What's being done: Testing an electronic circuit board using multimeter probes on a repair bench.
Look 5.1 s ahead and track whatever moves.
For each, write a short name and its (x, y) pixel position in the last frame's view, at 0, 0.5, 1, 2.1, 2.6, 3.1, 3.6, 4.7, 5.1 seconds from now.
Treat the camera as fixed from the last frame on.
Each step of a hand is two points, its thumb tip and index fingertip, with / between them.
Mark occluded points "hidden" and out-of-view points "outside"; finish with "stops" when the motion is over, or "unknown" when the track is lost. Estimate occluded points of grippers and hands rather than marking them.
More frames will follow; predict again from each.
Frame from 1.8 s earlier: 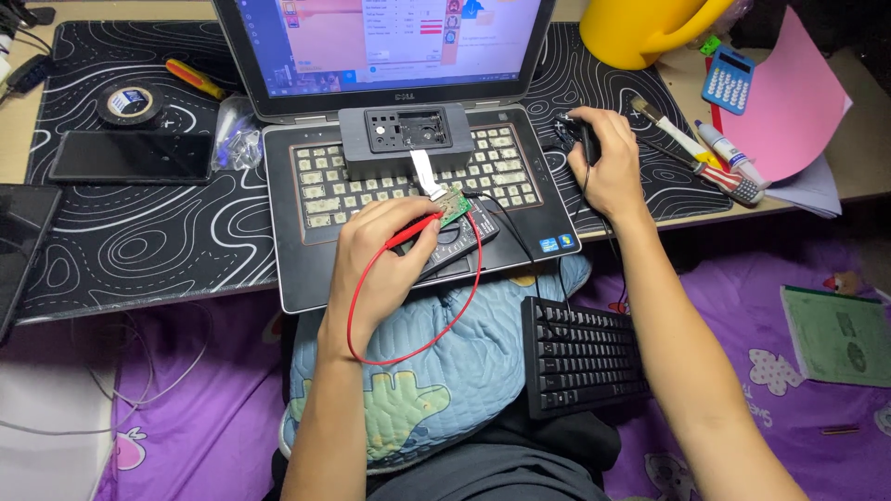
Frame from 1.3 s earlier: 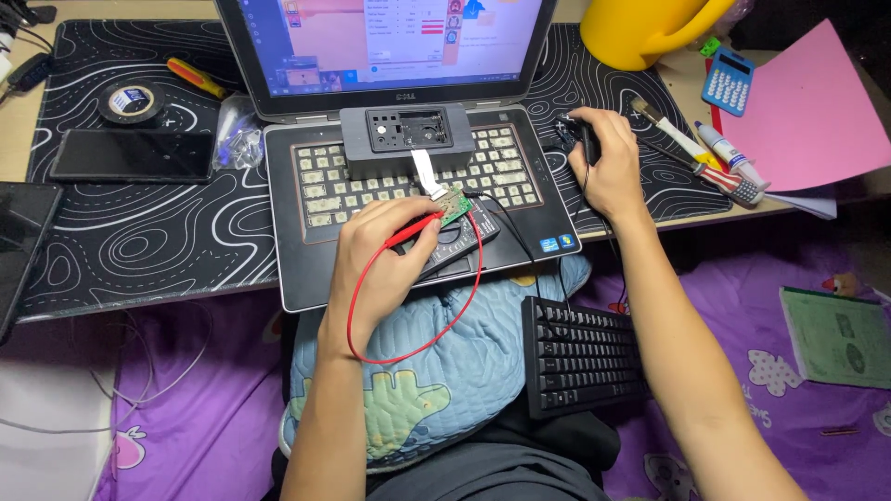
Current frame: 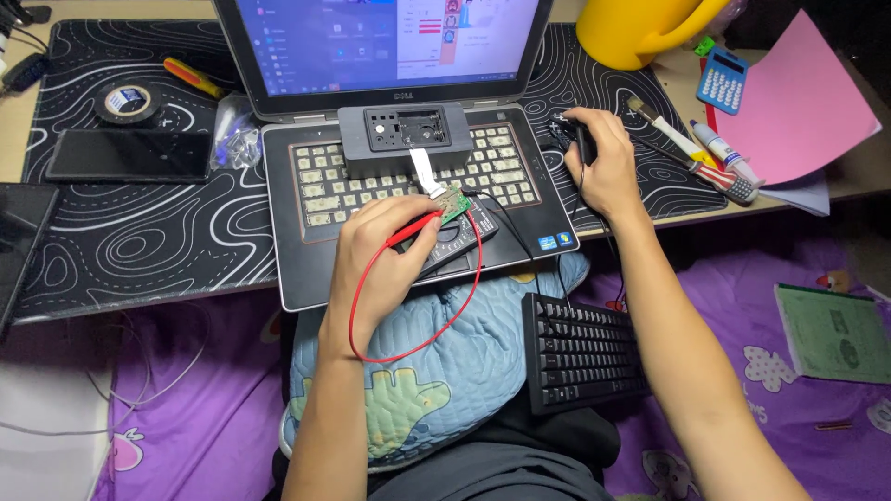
black multimeter probe: (582, 138) (584, 138) (591, 134) (594, 136) (567, 139) (586, 137) (584, 136) (502, 181) (505, 176)
black patterned computer mouse: (569, 136) (574, 137) (585, 136) (584, 136) (570, 150) (575, 139) (575, 139) (588, 144) (588, 144)
right hand: (572, 145)/(565, 114) (576, 145)/(570, 110) (587, 141)/(580, 109) (585, 132)/(577, 107) (546, 134)/(536, 126) (577, 128)/(570, 111) (572, 129)/(566, 112) (483, 181)/(474, 179) (487, 175)/(477, 177)

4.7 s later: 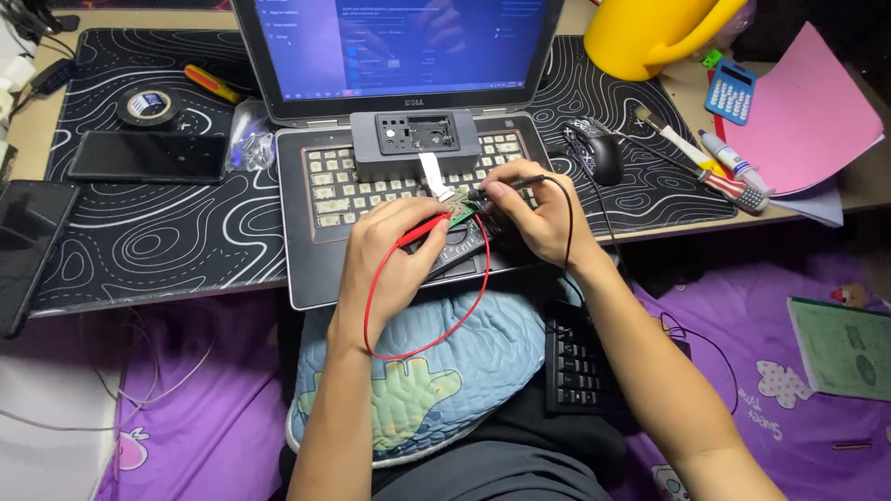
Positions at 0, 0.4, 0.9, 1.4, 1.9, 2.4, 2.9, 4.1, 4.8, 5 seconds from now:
black multimeter probe: (511, 185) (514, 181) (517, 179) (515, 184) (516, 180) (598, 137) (600, 142) (604, 137) stops
right hand: (492, 185)/(483, 183) (496, 179)/(486, 181) (499, 176)/(490, 179) (498, 179)/(487, 181) (500, 178)/(488, 178) (584, 130)/(575, 117) (590, 138)/(584, 126) (596, 137)/(589, 121) (587, 132)/(591, 115) (587, 133)/(590, 115)

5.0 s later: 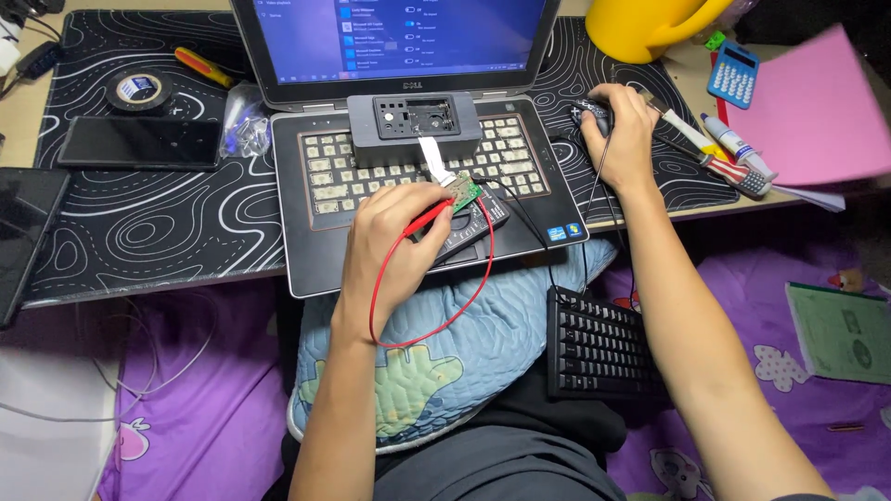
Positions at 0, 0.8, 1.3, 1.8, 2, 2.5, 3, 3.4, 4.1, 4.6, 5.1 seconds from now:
black multimeter probe: (599, 116) (598, 119) (598, 120) (599, 119) (600, 119) (600, 119) (599, 119) (607, 104) (511, 152) (514, 150) (507, 160)
right hand: (587, 115)/(589, 97) (586, 115)/(585, 106) (587, 115)/(586, 106) (587, 114)/(587, 105) (587, 114)/(587, 104) (587, 114)/(586, 104) (587, 115)/(586, 105) (600, 104)/(596, 88) (493, 150)/(488, 159) (498, 151)/(495, 158) (493, 150)/(487, 157)

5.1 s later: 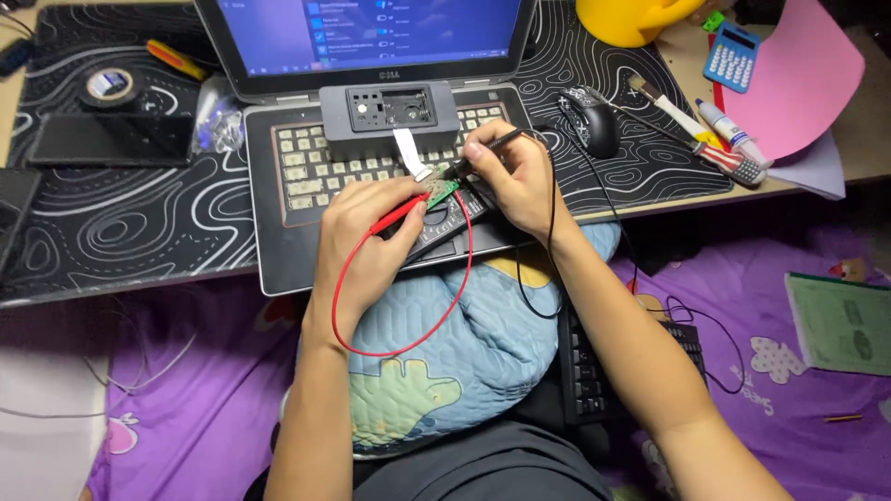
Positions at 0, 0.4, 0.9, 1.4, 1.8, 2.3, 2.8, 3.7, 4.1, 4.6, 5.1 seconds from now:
right hand: (468, 142)/(463, 149) (471, 139)/(465, 148) (467, 145)/(461, 152) (456, 160)/(450, 156) (458, 156)/(452, 153) (457, 157)/(451, 155) (459, 155)/(453, 154) (457, 154)/(452, 154) (459, 150)/(453, 152) stops

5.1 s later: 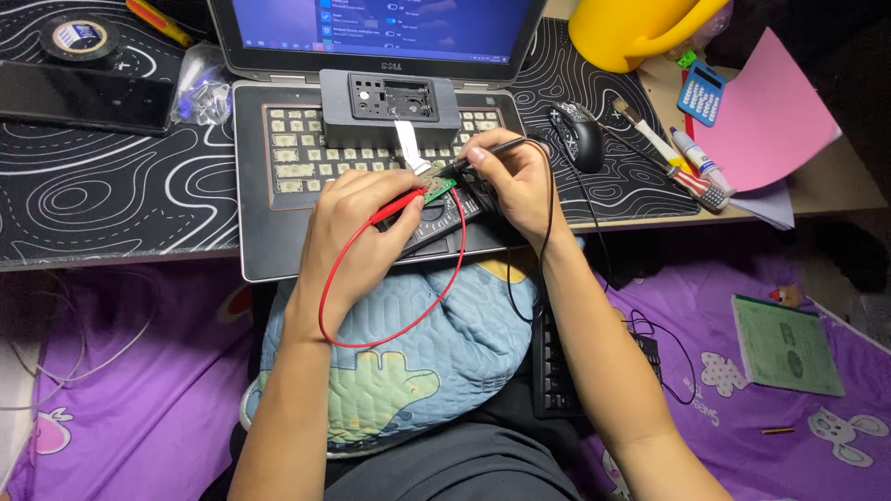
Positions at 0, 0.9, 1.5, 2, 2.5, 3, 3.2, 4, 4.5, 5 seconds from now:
black multimeter probe: (484, 154) (485, 152) (487, 154) (487, 155) (487, 157) (471, 208) (474, 209) (543, 143) (582, 125) (583, 123)
right hand: (467, 144)/(460, 149) (470, 140)/(461, 146) (468, 145)/(461, 152) (469, 146)/(462, 155) (468, 151)/(461, 154) (457, 206)/(450, 190) (456, 207)/(450, 192) (539, 141)/(525, 132) (580, 112)/(570, 103) (572, 119)/(569, 104)

